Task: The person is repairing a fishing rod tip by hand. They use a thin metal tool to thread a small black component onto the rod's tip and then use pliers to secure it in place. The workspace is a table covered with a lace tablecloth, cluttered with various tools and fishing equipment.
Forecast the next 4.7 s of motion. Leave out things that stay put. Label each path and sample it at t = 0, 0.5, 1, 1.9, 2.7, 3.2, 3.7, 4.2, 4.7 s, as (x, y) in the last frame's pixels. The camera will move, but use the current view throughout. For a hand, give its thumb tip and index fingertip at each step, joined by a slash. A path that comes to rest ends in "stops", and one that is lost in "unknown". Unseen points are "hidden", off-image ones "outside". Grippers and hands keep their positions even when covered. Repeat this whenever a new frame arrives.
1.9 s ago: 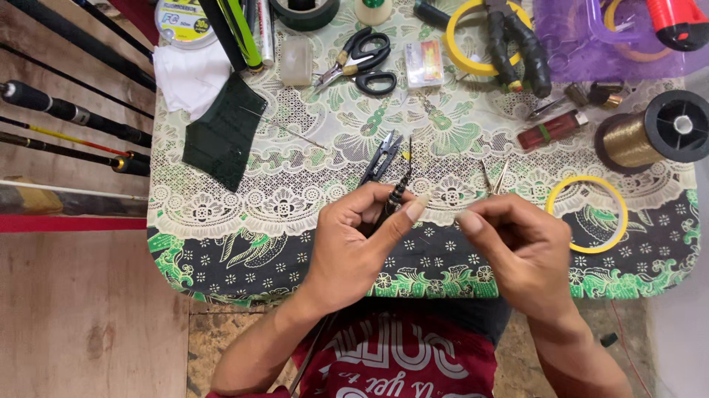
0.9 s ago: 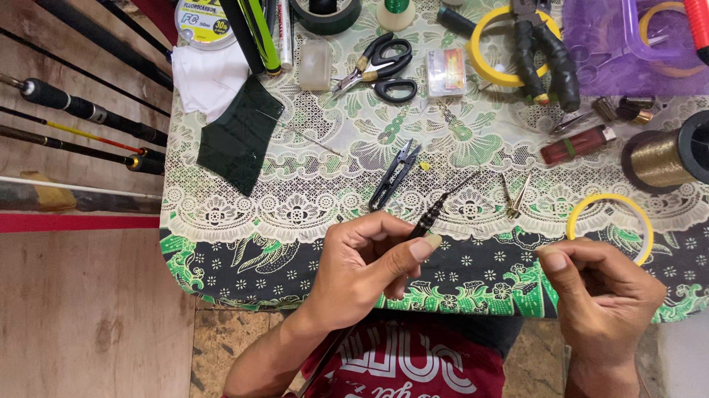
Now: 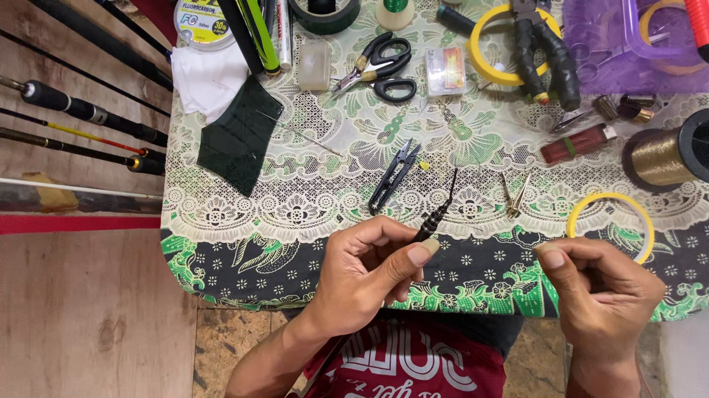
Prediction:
black fishing rod section: (423, 234) (419, 237) (423, 241) (438, 240) (439, 260) (448, 255) (455, 259) stops
left hand: (425, 251)/(420, 250) (433, 257)/(409, 250) (439, 261)/(411, 248) (432, 254)/(438, 256) (459, 280)/(441, 256) (446, 269)/(457, 262) (456, 273)/(451, 271) (462, 277)/(450, 269) (461, 276)/(457, 237)
right hand: (548, 248)/(550, 248) (548, 245)/(551, 247) (548, 246)/(549, 248) (542, 250)/(544, 247) (535, 257)/(537, 257) (530, 258)/(531, 258) (523, 260)/(524, 260) (519, 259)/(517, 259) (511, 257)/(509, 256)

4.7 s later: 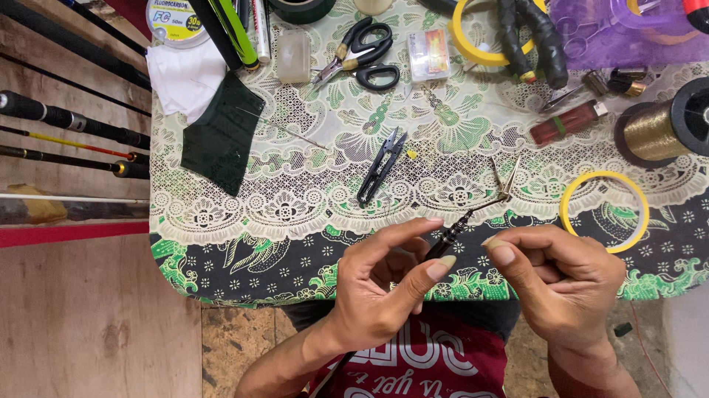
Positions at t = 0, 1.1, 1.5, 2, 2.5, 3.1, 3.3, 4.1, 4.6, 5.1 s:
black fishing rod section: (436, 251) (407, 236) (402, 225) (392, 227) (377, 231) (349, 228) (340, 221) (332, 219) (330, 225) (330, 218)
thin metal needle tool: (284, 129) (284, 129) (284, 129) (284, 129) (284, 129) (284, 129) (277, 130) (294, 136) (295, 117) (406, 90)
left hand: (444, 266)/(439, 226) (417, 255)/(419, 215) (408, 240)/(410, 211) (425, 227)/(421, 219) (408, 230)/(411, 220) (378, 225)/(384, 213) (367, 216)/(373, 202) (352, 211)/(362, 194) (350, 217)/(360, 199) (351, 215)/(361, 206)
right hand: (498, 243)/(496, 242) (458, 228)/(458, 230) (450, 221)/(449, 223) (445, 223)/(442, 224) (479, 226)/(478, 227) (325, 142)/(332, 138) (278, 140)/(290, 132) (284, 142)/(293, 150) (273, 118)/(279, 119) (415, 101)/(417, 112)

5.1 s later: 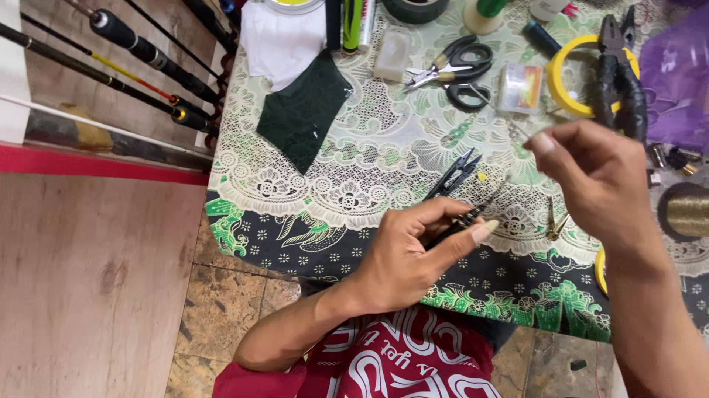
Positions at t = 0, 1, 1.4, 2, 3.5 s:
black fishing rod section: (450, 231) (445, 222) (447, 218) (443, 214) (448, 226)
thin metal needle tool: (506, 118) (535, 257) (506, 265) (517, 256) hidden
left hand: (481, 236)/(480, 226) (480, 223)/(476, 215) (483, 223)/(477, 216) (475, 220)/(476, 216) (482, 235)/(477, 229)
right hand: (537, 139)/(530, 148) (573, 285)/(559, 289) (543, 285)/(535, 288) (555, 274)/(546, 277) (488, 132)/(480, 138)

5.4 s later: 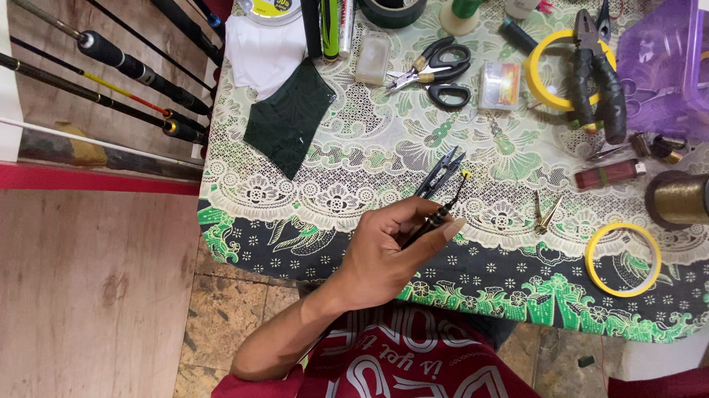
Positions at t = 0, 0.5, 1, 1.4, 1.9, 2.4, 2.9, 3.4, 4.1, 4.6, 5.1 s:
black fishing rod section: (425, 228) (426, 237) (428, 238) (422, 237) (423, 239) (424, 239) (427, 241) (438, 245) (441, 251) stops
thin metal needle tool: hidden (464, 40) (354, 143) (334, 143) (333, 145) (333, 145) (430, 161) (532, 282) (504, 279) (509, 279) (503, 279)
left hand: (455, 231)/(448, 236) (458, 238)/(452, 236) (457, 243)/(456, 233) (450, 238)/(454, 228) (451, 238)/(453, 229) (451, 239)/(454, 228) (458, 241)/(455, 234) (464, 249)/(459, 236) stops

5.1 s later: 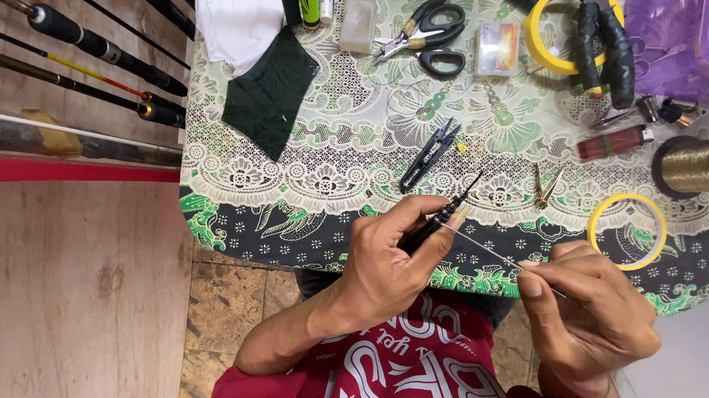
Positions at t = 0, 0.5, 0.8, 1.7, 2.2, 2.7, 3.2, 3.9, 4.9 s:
black fishing rod section: (427, 229) (425, 230) (429, 232) (439, 239) (436, 224) (440, 214) (443, 217) (437, 220) (459, 234)
thin metal needle tool: (496, 255) (536, 250) (538, 148) (449, 114) (404, 96) stops
left hand: (449, 227)/(449, 213) (458, 229)/(451, 217) (464, 230)/(457, 219) (472, 238)/(465, 229) (474, 224)/(469, 218) (476, 219)/(471, 209) (480, 221)/(475, 213) (465, 226)/(439, 215) (477, 252)/(459, 245)
right hand: (526, 267)/(534, 264) (564, 260)/(565, 263) (550, 182)/(550, 190) (394, 78)/(405, 102) (438, 105)/(444, 129) (510, 215)/(464, 195) (513, 236)/(512, 236) (538, 254)/(542, 255) (535, 248)/(545, 250)

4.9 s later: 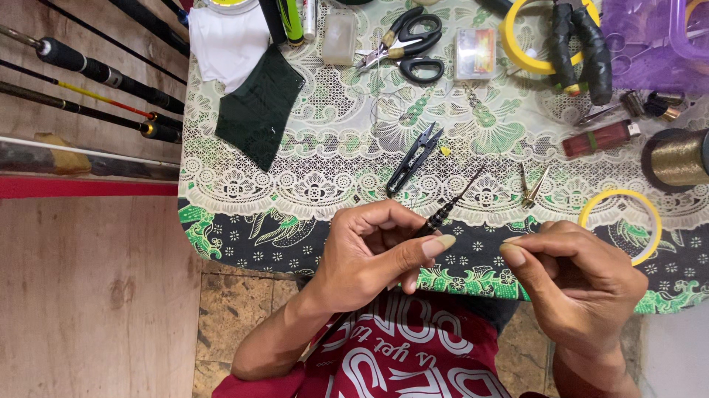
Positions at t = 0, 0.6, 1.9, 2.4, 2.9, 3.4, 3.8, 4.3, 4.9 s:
left hand: (439, 249)/(424, 242) (443, 250)/(421, 236) (441, 241)/(423, 213) (444, 234)/(436, 219) (442, 232)/(438, 219) (440, 230)/(436, 217) (436, 228)/(434, 215) (435, 239)/(428, 218) (434, 251)/(429, 219)
right hand: (506, 244)/(516, 246) (504, 248)/(512, 250) (507, 253)/(515, 255) (509, 259)/(520, 258) (507, 267)/(518, 265) (512, 264)/(525, 260) (504, 274)/(519, 271) (487, 263)/(495, 262) (490, 259)/(496, 260)

